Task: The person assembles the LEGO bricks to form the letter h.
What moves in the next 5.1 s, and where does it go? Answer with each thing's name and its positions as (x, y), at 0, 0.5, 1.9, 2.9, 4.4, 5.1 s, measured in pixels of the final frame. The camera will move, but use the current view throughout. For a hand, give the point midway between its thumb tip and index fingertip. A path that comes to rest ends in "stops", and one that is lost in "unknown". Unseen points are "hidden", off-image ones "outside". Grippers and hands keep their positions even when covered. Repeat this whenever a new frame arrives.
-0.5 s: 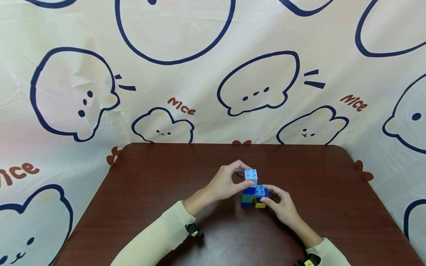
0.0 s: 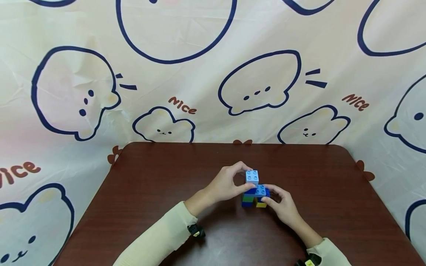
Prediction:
light blue square LEGO brick: (252, 178) (253, 178) (252, 178) (245, 159) (241, 164) (241, 161)
blue, green and yellow LEGO assembly: (255, 194) (255, 194) (255, 195) (251, 185) (247, 187) (246, 182)
left hand: (249, 180) (249, 180) (244, 190) (239, 177) (236, 181) (236, 177)
right hand: (257, 192) (258, 192) (257, 191) (256, 182) (252, 184) (252, 179)

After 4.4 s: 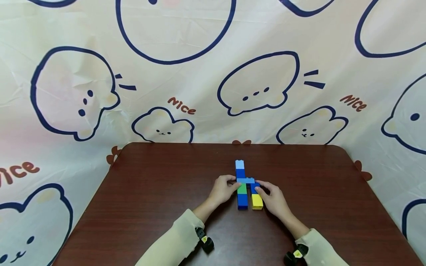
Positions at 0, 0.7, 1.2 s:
left hand: (235, 181) (235, 177) (216, 169)
right hand: (251, 185) (251, 180) (268, 175)

